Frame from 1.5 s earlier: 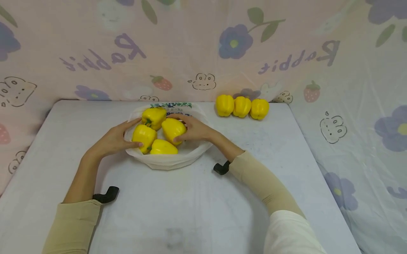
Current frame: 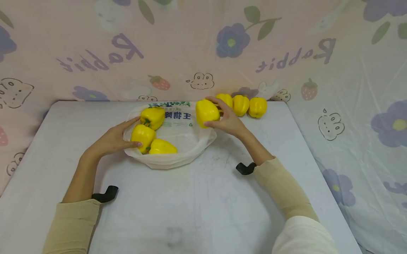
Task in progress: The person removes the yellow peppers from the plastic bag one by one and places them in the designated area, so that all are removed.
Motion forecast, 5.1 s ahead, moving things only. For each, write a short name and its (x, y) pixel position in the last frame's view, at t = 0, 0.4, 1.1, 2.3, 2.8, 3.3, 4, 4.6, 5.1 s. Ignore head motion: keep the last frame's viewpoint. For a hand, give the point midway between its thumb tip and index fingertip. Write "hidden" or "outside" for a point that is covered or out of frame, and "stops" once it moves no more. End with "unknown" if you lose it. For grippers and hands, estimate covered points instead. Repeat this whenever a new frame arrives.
yellow bell pepper: (207, 114) (213, 115) (223, 121) (227, 123) stops
right hand: (206, 110) (213, 111) (224, 116) (228, 116) (224, 113) (209, 118) (189, 128) (174, 138) (167, 143)

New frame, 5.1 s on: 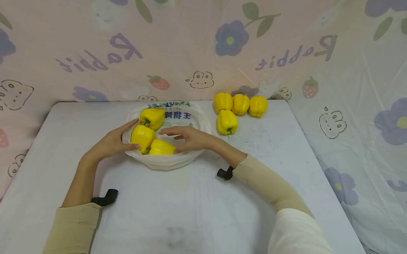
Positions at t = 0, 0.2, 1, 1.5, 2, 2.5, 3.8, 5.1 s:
yellow bell pepper: (162, 147) (162, 147) (165, 147) (168, 139) (179, 131) (193, 123) (236, 112) (247, 121)
right hand: (167, 143) (165, 145) (165, 148) (168, 138) (179, 129) (194, 121) (239, 111) (249, 119)

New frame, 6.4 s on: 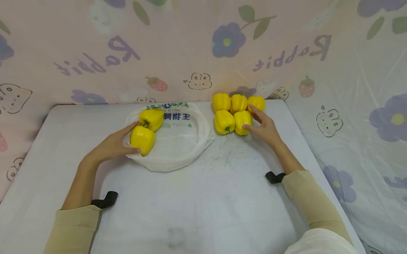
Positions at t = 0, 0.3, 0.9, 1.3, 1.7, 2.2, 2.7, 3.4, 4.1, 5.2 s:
yellow bell pepper: (142, 140) (142, 140) (142, 140) (142, 140) (142, 140) (142, 140) (142, 140) (142, 140) (142, 140) (154, 135)
right hand: (249, 116) (245, 112) (228, 114) (211, 117) (195, 120) (180, 124) (163, 132) (149, 139) (143, 141) (155, 135)

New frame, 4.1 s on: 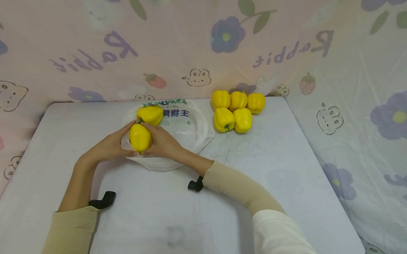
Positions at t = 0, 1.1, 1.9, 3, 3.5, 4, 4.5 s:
yellow bell pepper: (141, 138) (153, 133) (171, 124) (198, 119) (211, 116) (225, 116) (239, 111)
right hand: (141, 139) (153, 133) (172, 123) (200, 118) (214, 116) (228, 115) (243, 109)

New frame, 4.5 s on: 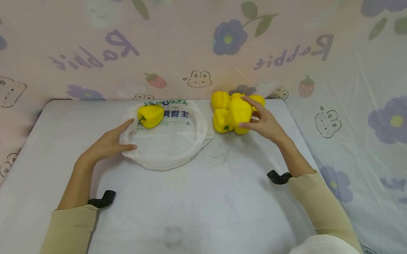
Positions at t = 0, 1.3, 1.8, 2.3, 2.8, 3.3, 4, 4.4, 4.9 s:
yellow bell pepper: (240, 113) (263, 117) (262, 121) stops
right hand: (243, 110) (268, 115) (267, 119) (264, 120) (265, 115) (259, 111) (226, 112) (210, 110) (188, 112)

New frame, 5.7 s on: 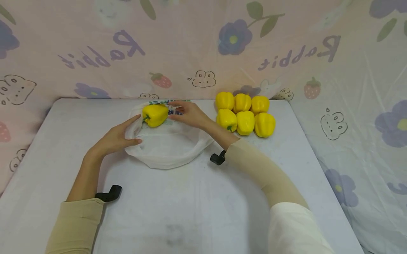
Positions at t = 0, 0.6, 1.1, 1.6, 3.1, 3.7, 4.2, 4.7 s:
yellow bell pepper: (155, 115) (154, 117) (154, 119) (153, 121) (186, 116) (205, 123) (222, 133) (233, 142)
right hand: (169, 111) (161, 114) (154, 114) (148, 116) (185, 110) (208, 117) (224, 129) (233, 138)

